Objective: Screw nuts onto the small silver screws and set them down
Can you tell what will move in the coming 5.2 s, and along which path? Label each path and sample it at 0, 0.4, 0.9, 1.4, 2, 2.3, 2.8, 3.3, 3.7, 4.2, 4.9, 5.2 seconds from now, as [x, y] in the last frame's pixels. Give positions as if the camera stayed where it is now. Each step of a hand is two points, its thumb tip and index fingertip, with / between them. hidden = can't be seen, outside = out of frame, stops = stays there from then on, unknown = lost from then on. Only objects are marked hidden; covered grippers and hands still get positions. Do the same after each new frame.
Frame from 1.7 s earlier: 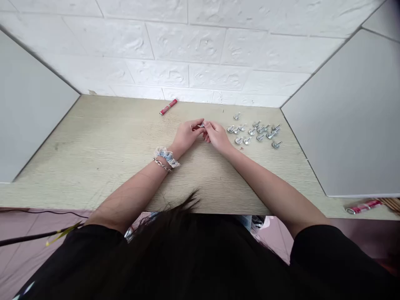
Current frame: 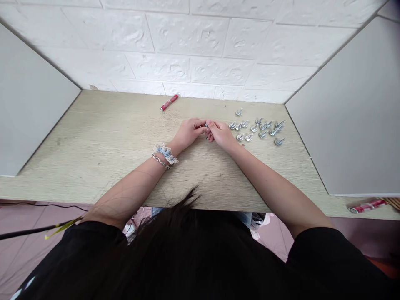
left hand: [208, 129]/[208, 134] [208, 129]/[209, 134] [209, 128]/[209, 134] [207, 129]/[212, 127] [206, 130]/[211, 122] [206, 130]/[210, 126] [206, 130]/[210, 129] [208, 126]/[209, 124] [210, 128]/[204, 129] stops
right hand: [204, 117]/[205, 131] [204, 118]/[204, 130] [204, 119]/[204, 130] [203, 120]/[203, 129] [205, 126]/[204, 127] [205, 128]/[205, 129] [204, 129]/[205, 129] [205, 123]/[205, 128] stops

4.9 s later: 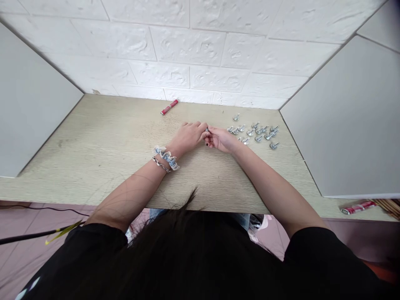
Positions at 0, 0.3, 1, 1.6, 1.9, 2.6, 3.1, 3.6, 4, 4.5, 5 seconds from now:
left hand: [210, 133]/[204, 132] [210, 132]/[204, 133] [212, 130]/[205, 130] [213, 129]/[210, 135] [210, 126]/[209, 136] [205, 129]/[209, 125] stops
right hand: [205, 126]/[205, 133] [204, 125]/[206, 133] [210, 112]/[211, 132] [209, 116]/[211, 133] [205, 117]/[208, 133] [206, 120]/[206, 128] [204, 124]/[206, 128] [206, 119]/[205, 130] [206, 122]/[209, 122] [204, 122]/[208, 125] [204, 120]/[205, 130]

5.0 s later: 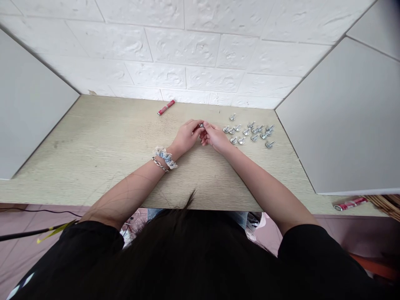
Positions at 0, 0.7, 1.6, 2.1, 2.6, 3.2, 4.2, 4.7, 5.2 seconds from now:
right hand: [201, 120]/[201, 130] [201, 119]/[201, 130] [204, 126]/[205, 124] [203, 116]/[205, 132] [205, 120]/[205, 125] [204, 122]/[206, 122] [202, 116]/[203, 129] [204, 118]/[203, 126] [204, 125]/[207, 122]

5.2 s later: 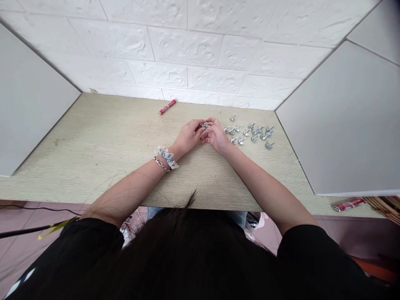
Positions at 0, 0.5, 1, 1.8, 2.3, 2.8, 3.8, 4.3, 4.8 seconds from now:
right hand: [205, 125]/[208, 122] [202, 121]/[205, 127] [205, 115]/[203, 128] [205, 115]/[205, 129] [207, 115]/[206, 125] [205, 126]/[207, 123] [207, 115]/[204, 128] [207, 118]/[204, 124] [207, 120]/[207, 125]

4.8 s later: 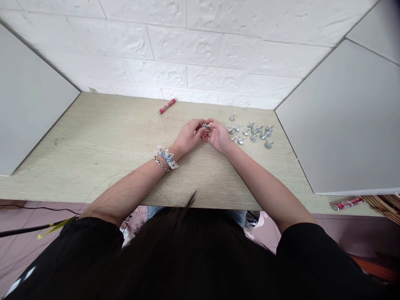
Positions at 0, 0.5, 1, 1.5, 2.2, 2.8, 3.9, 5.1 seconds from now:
right hand: [206, 119]/[207, 124] [207, 113]/[207, 133] [204, 118]/[205, 126] [206, 112]/[202, 129] [207, 114]/[204, 126] stops

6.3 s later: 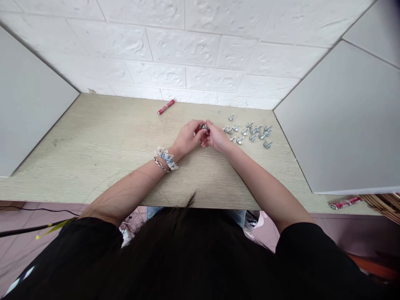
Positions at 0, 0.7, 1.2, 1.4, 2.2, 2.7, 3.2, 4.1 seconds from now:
right hand: [206, 115]/[201, 133] [203, 123]/[202, 127] [206, 114]/[199, 131] [207, 113]/[201, 133] [205, 123]/[205, 128] [206, 129]/[206, 124] [207, 115]/[201, 128] [204, 121]/[202, 128]

